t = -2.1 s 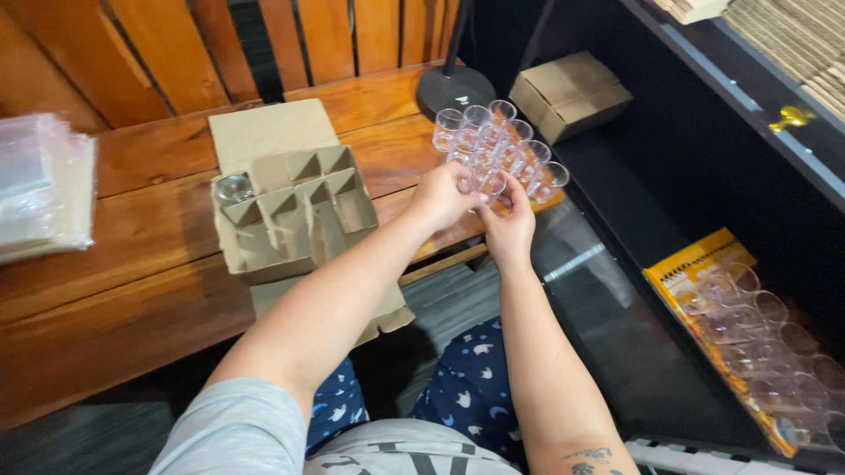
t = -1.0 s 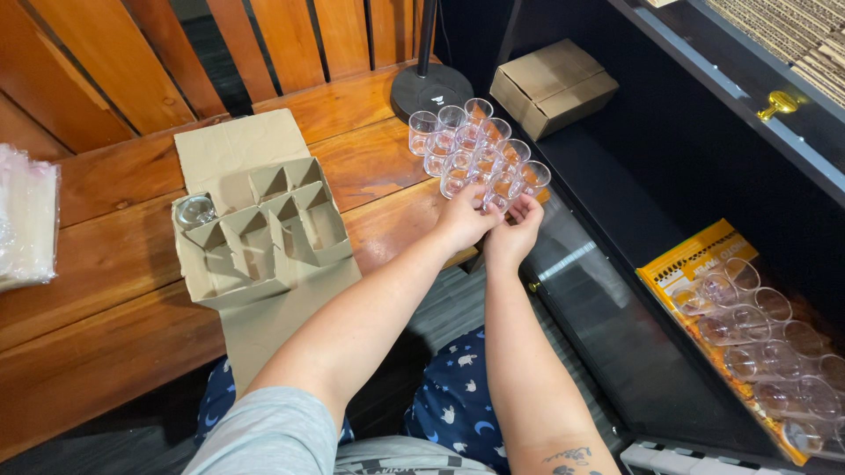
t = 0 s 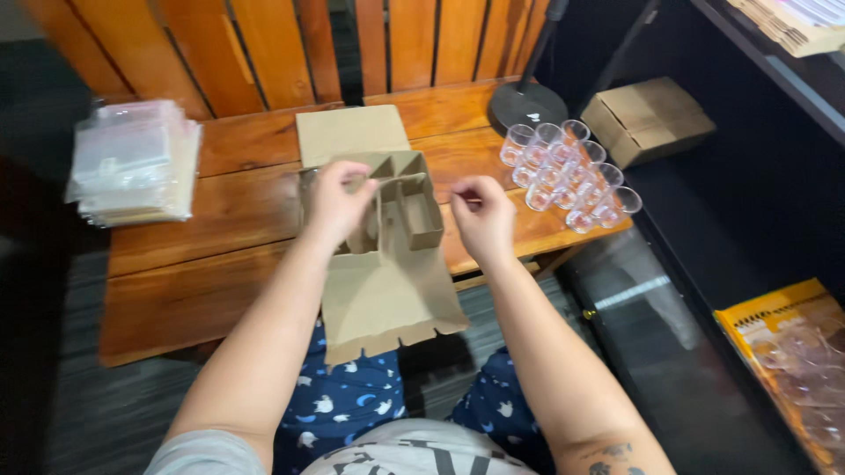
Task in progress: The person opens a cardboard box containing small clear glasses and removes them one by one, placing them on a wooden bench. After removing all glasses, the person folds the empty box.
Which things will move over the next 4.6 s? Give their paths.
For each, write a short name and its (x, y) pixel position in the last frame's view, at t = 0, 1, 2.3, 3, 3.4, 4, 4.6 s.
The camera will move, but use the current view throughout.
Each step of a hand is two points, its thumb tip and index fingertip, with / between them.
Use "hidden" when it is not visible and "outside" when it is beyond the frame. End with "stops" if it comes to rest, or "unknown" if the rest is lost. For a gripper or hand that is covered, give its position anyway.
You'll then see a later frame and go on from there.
small clear glass: (315, 182) (305, 179) (463, 154) (545, 211) (556, 216) (563, 218) (555, 221)
left hand: (376, 182)/(368, 168) (309, 190)/(302, 177) (465, 157)/(450, 157) (551, 237)/(543, 202) (557, 235)/(542, 214) (563, 246)/(552, 226) (351, 274)/(349, 251)
right hand: (456, 194)/(456, 188) (318, 186)/(319, 175) (470, 179)/(489, 156) (539, 232)/(566, 216) (552, 230)/(574, 220) (553, 229)/(580, 225) (474, 313)/(470, 276)

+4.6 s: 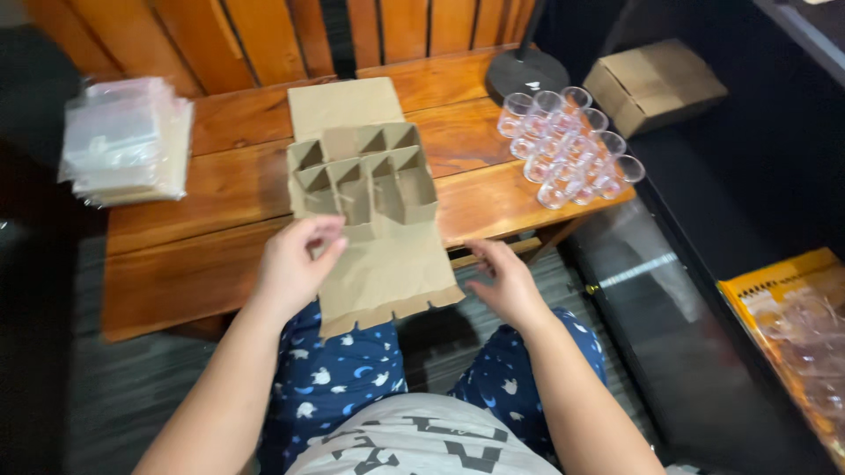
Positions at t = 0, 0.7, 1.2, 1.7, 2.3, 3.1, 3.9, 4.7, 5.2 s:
left hand: (346, 245)/(343, 222) (324, 295)/(309, 268) (338, 225)/(308, 186) (348, 212)/(317, 184) (357, 209)/(332, 179) (355, 187)/(346, 200) (388, 204)/(383, 188) (391, 189)/(381, 191) (414, 225)/(381, 183)
right hand: (472, 285)/(468, 248) (435, 250)/(451, 211) (406, 202)/(417, 175) (399, 195)/(409, 177) (387, 204)/(386, 186) (377, 185)/(386, 189) (402, 177)/(386, 177) (396, 177)/(389, 178) (385, 173)/(394, 181)

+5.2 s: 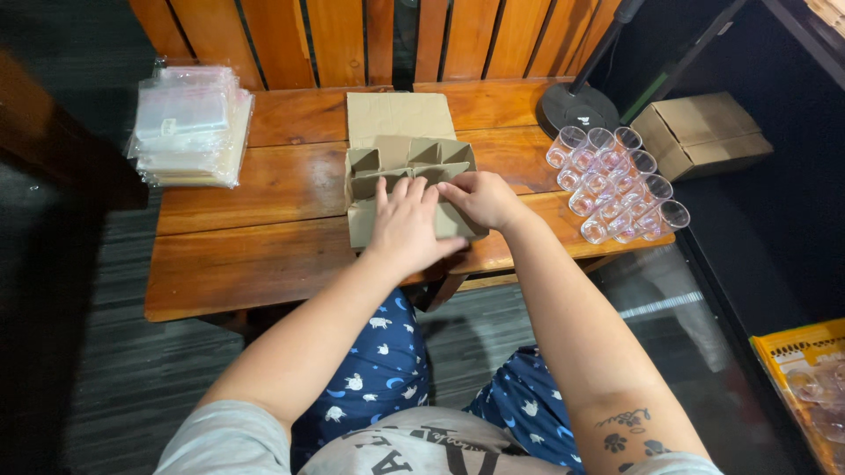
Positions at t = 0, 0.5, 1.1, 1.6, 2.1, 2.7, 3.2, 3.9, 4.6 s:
cardboard box with dividers: (412, 190) (413, 190) (414, 190) (428, 207) (444, 211) stops
left hand: (465, 242)/(436, 196) (460, 238)/(435, 186) (462, 241)/(429, 192) (409, 201)/(387, 183) (423, 205)/(409, 185) (422, 205)/(411, 192) (440, 218)/(436, 212) (472, 227)/(452, 228) (410, 185)/(410, 179)
right hand: (441, 187)/(445, 195) (439, 186)/(448, 198) (437, 185)/(451, 199) (450, 199)/(456, 208) (456, 206)/(465, 213) (461, 196)/(465, 213) (468, 198)/(463, 212) (473, 212)/(466, 206) (463, 206)/(467, 205)

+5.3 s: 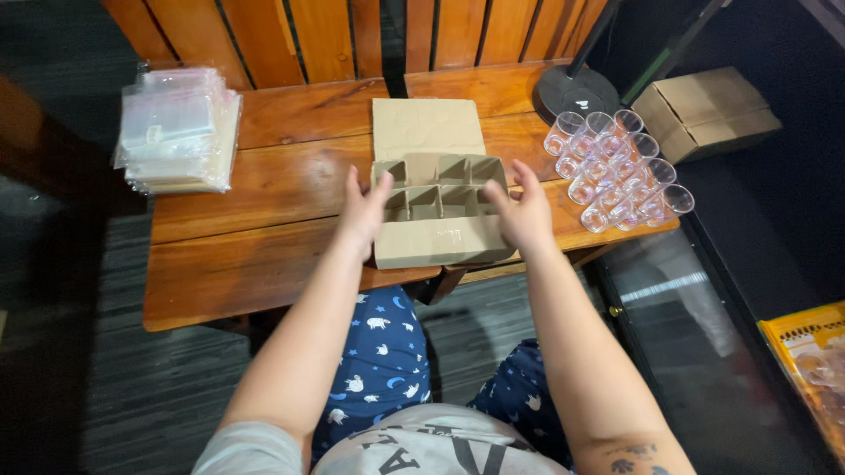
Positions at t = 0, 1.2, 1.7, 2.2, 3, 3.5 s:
cardboard box with dividers: (441, 208) (446, 217) (449, 222) (444, 223) (529, 234) (627, 264)
left hand: (388, 169)/(348, 168) (365, 144)/(392, 159) (408, 213)/(377, 189) (402, 214)/(379, 193) (473, 256)/(424, 218) (584, 291)/(511, 239)
right hand: (485, 187)/(515, 162) (519, 165)/(510, 177) (495, 182)/(513, 185) (499, 230)/(512, 224) (588, 276)/(610, 281) (625, 356)/(652, 333)

